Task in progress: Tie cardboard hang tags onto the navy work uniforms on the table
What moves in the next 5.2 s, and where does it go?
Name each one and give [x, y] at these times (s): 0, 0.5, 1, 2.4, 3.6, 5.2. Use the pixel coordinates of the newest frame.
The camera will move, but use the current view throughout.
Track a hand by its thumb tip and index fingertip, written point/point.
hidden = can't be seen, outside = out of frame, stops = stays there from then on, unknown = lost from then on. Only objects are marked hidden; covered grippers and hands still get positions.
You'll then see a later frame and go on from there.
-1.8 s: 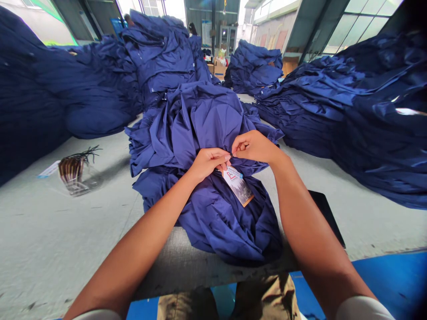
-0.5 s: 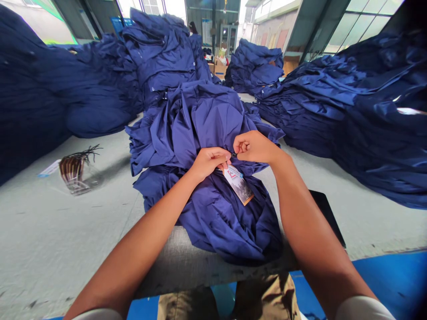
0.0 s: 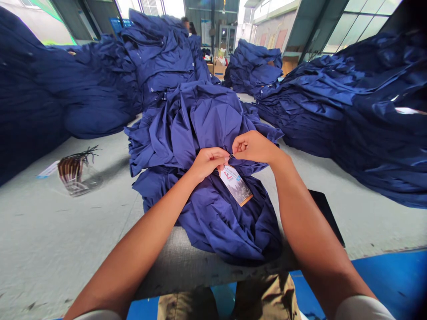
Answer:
right hand: [236, 156]/[236, 156] [236, 154]/[235, 154] [236, 155]/[235, 155] [234, 152]/[244, 140] [237, 151]/[246, 142] [273, 216]/[277, 201]

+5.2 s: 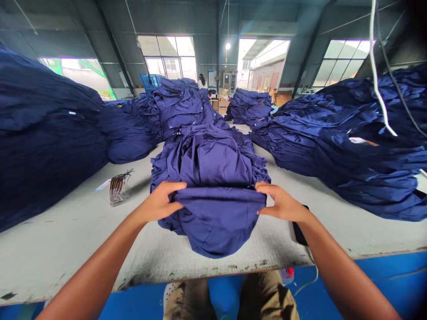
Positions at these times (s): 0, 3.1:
navy work uniform: [217, 209] [212, 149]

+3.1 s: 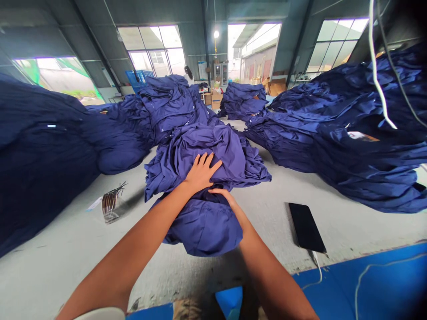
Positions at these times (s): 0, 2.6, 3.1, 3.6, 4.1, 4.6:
navy work uniform: hidden [220, 241] [207, 207] [219, 240] [222, 245] [226, 247]
left hand: [212, 182]/[221, 162] [166, 219]/[174, 221] [168, 227]/[187, 214] [168, 262]/[166, 259] [214, 246]/[219, 226] [209, 174]/[200, 158]

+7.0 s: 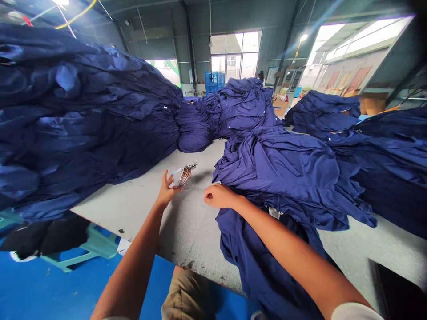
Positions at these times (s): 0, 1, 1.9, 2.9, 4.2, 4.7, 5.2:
cardboard hang tag: hidden hidden [201, 172] [289, 224] [295, 231] [291, 233] [298, 237]
bundle of stringed hang tags: [180, 177] [192, 185] [189, 187] [194, 179] stops
left hand: [183, 187]/[169, 170] [201, 199]/[181, 179] [200, 197]/[181, 182] [282, 216]/[278, 217] [276, 205]/[270, 207] [276, 202]/[275, 203] [278, 205]/[279, 203]
right hand: [207, 199]/[206, 202] [191, 190]/[204, 182] [192, 176]/[198, 170] unknown

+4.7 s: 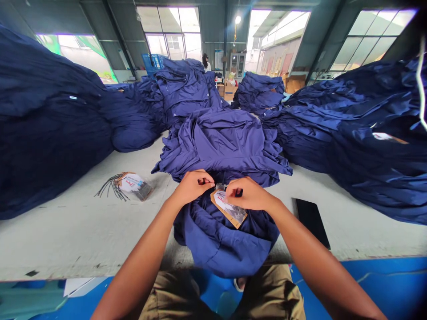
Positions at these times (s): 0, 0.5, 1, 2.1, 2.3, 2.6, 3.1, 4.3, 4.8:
cardboard hang tag: [229, 207] [235, 208] [238, 206] [238, 210] [238, 211] [237, 209] [237, 208] [233, 201] [233, 199]
left hand: [215, 184]/[215, 185] [217, 186]/[218, 184] [219, 180]/[218, 180] [223, 180]/[222, 182] [223, 179]/[222, 181] [222, 179]/[222, 182] [223, 178]/[223, 179] [229, 167]/[225, 170] [224, 165]/[224, 167]
right hand: [227, 196]/[229, 199] [221, 186]/[220, 185] [228, 180]/[229, 179] [227, 185]/[228, 190] [227, 185]/[228, 190] [226, 183]/[225, 188] [226, 180]/[225, 186] [226, 188]/[218, 185] [231, 175]/[231, 180]

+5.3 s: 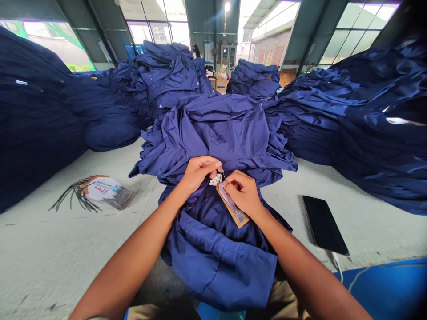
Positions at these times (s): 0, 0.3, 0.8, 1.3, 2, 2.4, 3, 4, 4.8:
left hand: [221, 164]/[221, 167] [226, 169]/[223, 172] [228, 179]/[226, 183] [231, 184]/[229, 183] [227, 176]/[228, 173] [235, 175]/[235, 174] [233, 177]/[231, 179] [231, 177]/[228, 178] [229, 185]/[229, 184]
right hand: [226, 183]/[228, 189] [228, 178]/[228, 180] [228, 178]/[224, 176] [233, 173]/[234, 177] [240, 171]/[239, 174] [235, 175]/[234, 179] [233, 175]/[230, 174] [236, 174]/[230, 176] [232, 182]/[231, 185]

